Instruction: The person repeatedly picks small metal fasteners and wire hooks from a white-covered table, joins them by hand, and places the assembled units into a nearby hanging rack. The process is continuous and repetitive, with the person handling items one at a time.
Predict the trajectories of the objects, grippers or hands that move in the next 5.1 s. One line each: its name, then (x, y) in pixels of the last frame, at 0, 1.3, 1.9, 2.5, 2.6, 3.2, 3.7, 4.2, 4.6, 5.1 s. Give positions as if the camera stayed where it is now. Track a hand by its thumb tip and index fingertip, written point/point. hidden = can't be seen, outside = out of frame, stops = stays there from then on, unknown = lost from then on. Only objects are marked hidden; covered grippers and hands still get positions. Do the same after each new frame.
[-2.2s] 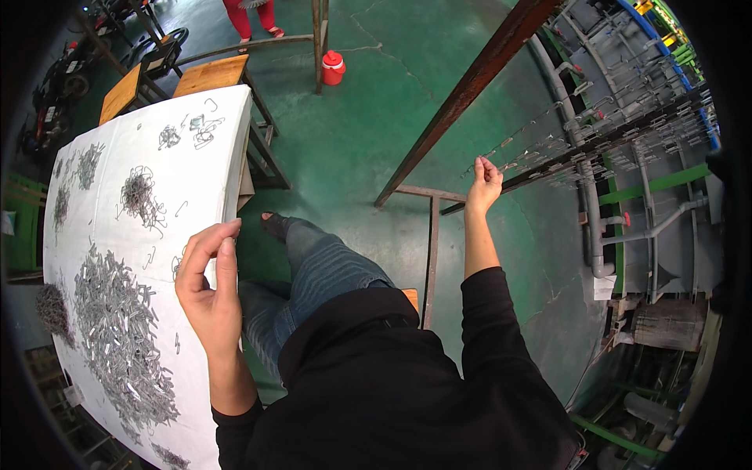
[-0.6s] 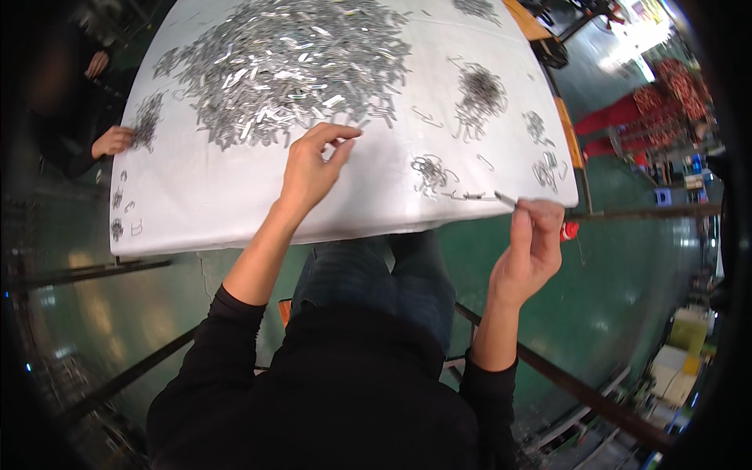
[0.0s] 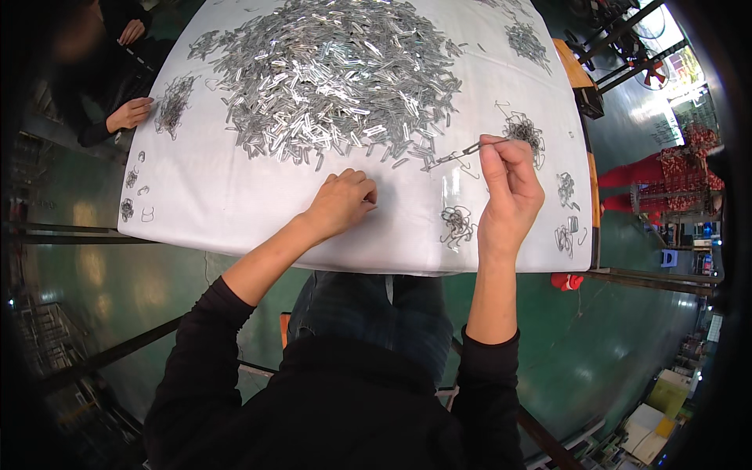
short chain of metal clips and hooks: (458, 154) (457, 134) (447, 146) (516, 147) (520, 148) (520, 248) (484, 333) (486, 330) (466, 323) (449, 324)
wire hook: hidden (490, 150) (517, 113) (539, 123) (546, 127) (572, 243) (511, 339) hidden hidden hidden
wire hook: (468, 170) (468, 170) (468, 170) (468, 170) (468, 170) (468, 170) (468, 170) (468, 170) (468, 170) (454, 156)
flat metal clip: (375, 202) (493, 95) (486, 108) (518, 145) (522, 146) hidden hidden hidden hidden hidden
flat metal clip: hidden (357, 200) (357, 200) (357, 200) (357, 200) (357, 200) (419, 240) (499, 331) (484, 332) (452, 325)
left hand: (370, 205)/(370, 196) (485, 102)/(483, 98) (473, 117)/(478, 109) (499, 154)/(511, 139) (501, 156)/(515, 141) (379, 178)/(379, 167) (406, 244)/(409, 234) (489, 334)/(491, 323) (471, 335)/(477, 327) (442, 329)/(451, 321)
right hand: (480, 152)/(484, 147) (481, 155)/(482, 151) (517, 127)/(508, 121) (535, 137)/(528, 138) (541, 142)/(533, 141) (596, 254)/(594, 214) (499, 343)/(509, 336) (460, 341)/(468, 334) (456, 328)/(465, 322) (453, 155)/(457, 155)

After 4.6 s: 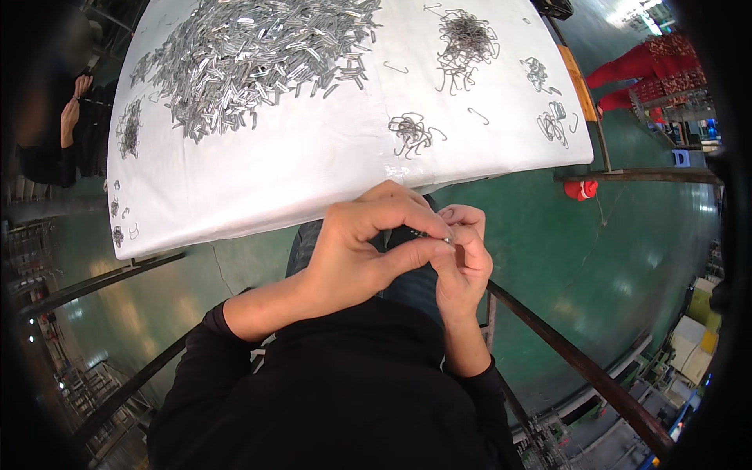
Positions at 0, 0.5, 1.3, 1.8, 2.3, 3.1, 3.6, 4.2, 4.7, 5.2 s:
short chain of metal clips and hooks: (432, 236) (416, 243) (421, 237) (422, 230) (412, 228) (410, 224) (406, 211) (403, 213) (392, 199) (393, 201)
wire hook: (396, 67) (393, 69) (414, 250) (419, 237) (438, 233) (421, 223) hidden hidden hidden hidden
flat metal clip: (448, 240) (417, 242) (420, 236) (421, 229) (424, 230) hidden hidden hidden hidden hidden
flat metal clip: hidden hidden hidden hidden hidden (424, 195) (421, 209) (420, 239) (413, 244) (417, 247)
left hand: (436, 248)/(438, 236) (410, 250)/(416, 238) (411, 241)/(410, 218) (414, 236)/(411, 208) (353, 124)/(348, 114) (412, 203)/(418, 191) (408, 218)/(415, 203) (413, 243)/(417, 232) (405, 247)/(411, 238) (412, 252)/(416, 239)
right hand: (426, 247)/(437, 238) (396, 71)/(402, 71) (434, 246)/(439, 242) (439, 241)/(444, 236) (437, 239)/(448, 237) (411, 229)/(420, 226) (409, 224)/(419, 216) (434, 91)/(439, 94) (522, 109)/(523, 102) (459, 85)/(456, 82)

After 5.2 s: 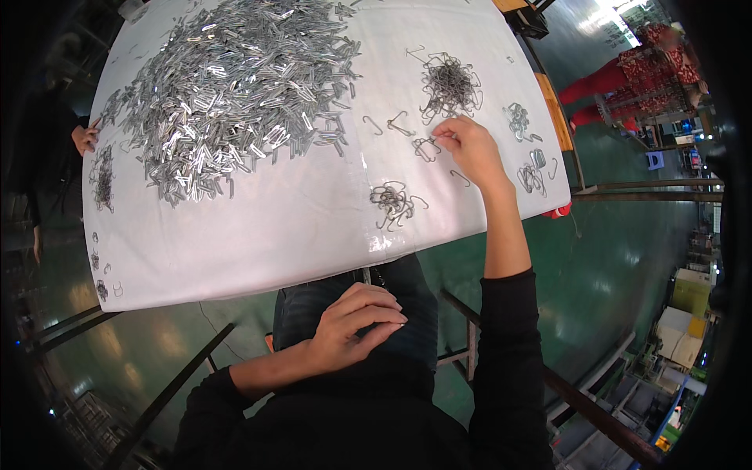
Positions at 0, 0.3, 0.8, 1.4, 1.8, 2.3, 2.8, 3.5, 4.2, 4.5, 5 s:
short chain of metal clips and hooks: (378, 280) (370, 288) (404, 325) (409, 321) (407, 306) (415, 308) (397, 294) (382, 307) (391, 307) (401, 295) (399, 320)
wire hook: hidden hidden hidden (405, 128) (428, 310) (431, 307) (422, 312) (399, 310) hidden hidden hidden
flat metal clip: (403, 323) (403, 325) (407, 327) (411, 321) (409, 306) (416, 307) (407, 303) hidden hidden hidden hidden
flat metal clip: hidden hidden hidden hidden hidden hidden hidden (330, 148) (404, 289) (406, 293) (400, 320)
left hand: (399, 326)/(403, 317) (398, 329)/(402, 321) (402, 330)/(406, 324) (405, 324)/(408, 318) (402, 311)/(404, 306) (406, 311)/(412, 301) (322, 141)/(318, 139) (326, 153)/(317, 143) (395, 298)/(398, 289) (393, 302)/(395, 295) (393, 324)/(399, 316)
right hand: (440, 139)/(437, 136) (376, 127)/(379, 121) (453, 173)/(456, 168) (409, 135)/(412, 127) (435, 302)/(435, 296) (419, 312)/(427, 308) (409, 313)/(420, 310) (389, 313)/(398, 310) (386, 310)/(395, 305) (387, 307)/(395, 302) (450, 180)/(449, 170)

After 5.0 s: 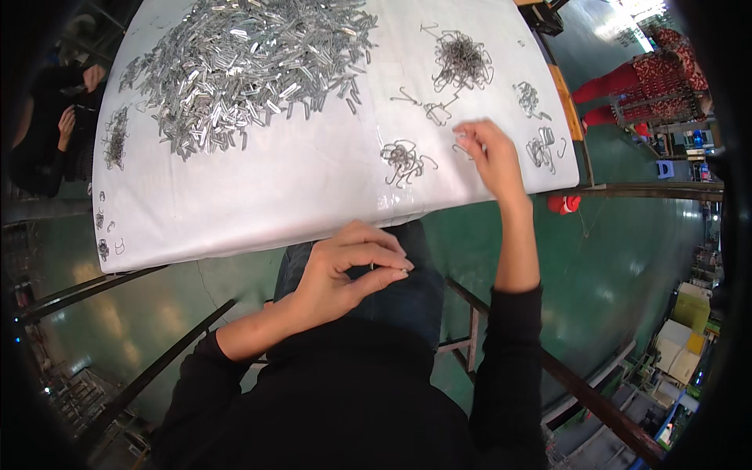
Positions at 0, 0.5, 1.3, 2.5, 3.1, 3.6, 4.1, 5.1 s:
short chain of metal clips and hooks: (404, 271) (406, 271) (426, 251) (405, 257) (410, 250) (410, 258) (412, 252) (401, 248)
wire hook: hidden (447, 126) (442, 248) (411, 256) hidden hidden hidden hidden
wire hook: hidden hidden hidden hidden hidden (409, 98) (439, 174) (447, 260)
flat metal clip: (405, 271) (409, 270) (430, 250) hidden hidden hidden hidden hidden
flat metal clip: hidden hidden hidden (422, 237) (412, 250) (412, 258) (414, 252) (420, 254)
left hand: (397, 276)/(405, 266) (404, 277)/(409, 268) (417, 260)/(428, 246) (413, 239)/(412, 235) (400, 258)/(407, 248) (403, 265)/(408, 254) (406, 259)/(407, 251) (387, 204)/(388, 195)
right hand: (460, 146)/(459, 136) (445, 127)/(447, 129) (438, 253)/(442, 248) (402, 261)/(411, 256) (435, 174)/(436, 167) (407, 96)/(413, 102) (443, 176)/(435, 180) (435, 262)/(438, 259)

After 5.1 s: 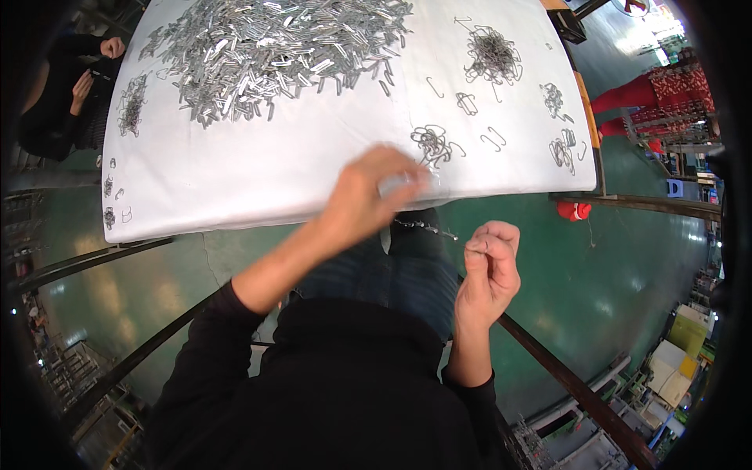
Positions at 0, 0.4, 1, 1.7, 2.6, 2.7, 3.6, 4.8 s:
short chain of metal clips and hooks: (430, 229) (435, 229) (423, 238) (451, 239) (445, 235) (443, 236) (424, 231) (434, 223)
wire hook: (476, 244) (466, 251) (443, 241) hidden hidden hidden hidden hidden
wire hook: (435, 87) (435, 87) (435, 87) (435, 87) (469, 199) (467, 226) (464, 251) hidden
flat metal clip: hidden (389, 92) (457, 208) (454, 240) (449, 235) (450, 237) (446, 245) hidden
flat metal clip: hidden hidden hidden hidden hidden hidden (389, 79) (450, 225)
left hand: (416, 185)/(419, 176) (383, 93)/(384, 85) (442, 214)/(443, 210) (438, 246)/(447, 238) (436, 244)/(441, 233) (437, 244)/(442, 232) (386, 83)/(386, 75) (437, 235)/(445, 221)
right hand: (464, 246)/(467, 243) (462, 249)/(461, 246) (444, 246)/(449, 236) (466, 220)/(473, 211) (472, 201)/(478, 188) (473, 226)/(484, 207) (460, 256)/(494, 247) (458, 217)/(473, 210)

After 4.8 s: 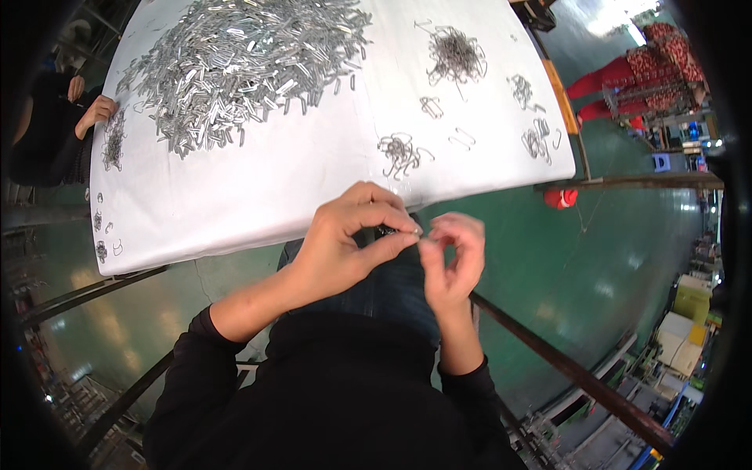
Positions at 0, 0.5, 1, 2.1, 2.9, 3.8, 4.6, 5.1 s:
short chain of metal clips and hooks: (402, 231) (407, 246) (406, 243) (398, 242) (412, 248) (411, 247) (415, 249) (399, 238)
wire hook: (461, 92) (454, 98) (422, 254) (425, 254) hidden hidden hidden hidden
wire hook: hidden hidden hidden hidden hidden (432, 108) (434, 252) (447, 252)
flat metal clip: (418, 231) (410, 246) (409, 241) (408, 249) hidden hidden hidden hidden
flat metal clip: hidden hidden hidden hidden (425, 226) (413, 247) (419, 248) (420, 247)
left hand: (407, 243)/(413, 228) (399, 254)/(406, 243) (397, 253)/(403, 239) (346, 90)/(346, 83) (416, 240)/(420, 225) (405, 255)/(410, 243) (407, 256)/(413, 235) (329, 122)/(323, 112)
right hand: (429, 223)/(443, 213) (447, 102)/(454, 105) (428, 254)/(432, 246) (409, 260)/(420, 251) (405, 255)/(414, 248) (441, 110)/(446, 107) (433, 260)/(442, 251) (425, 261)/(439, 254)

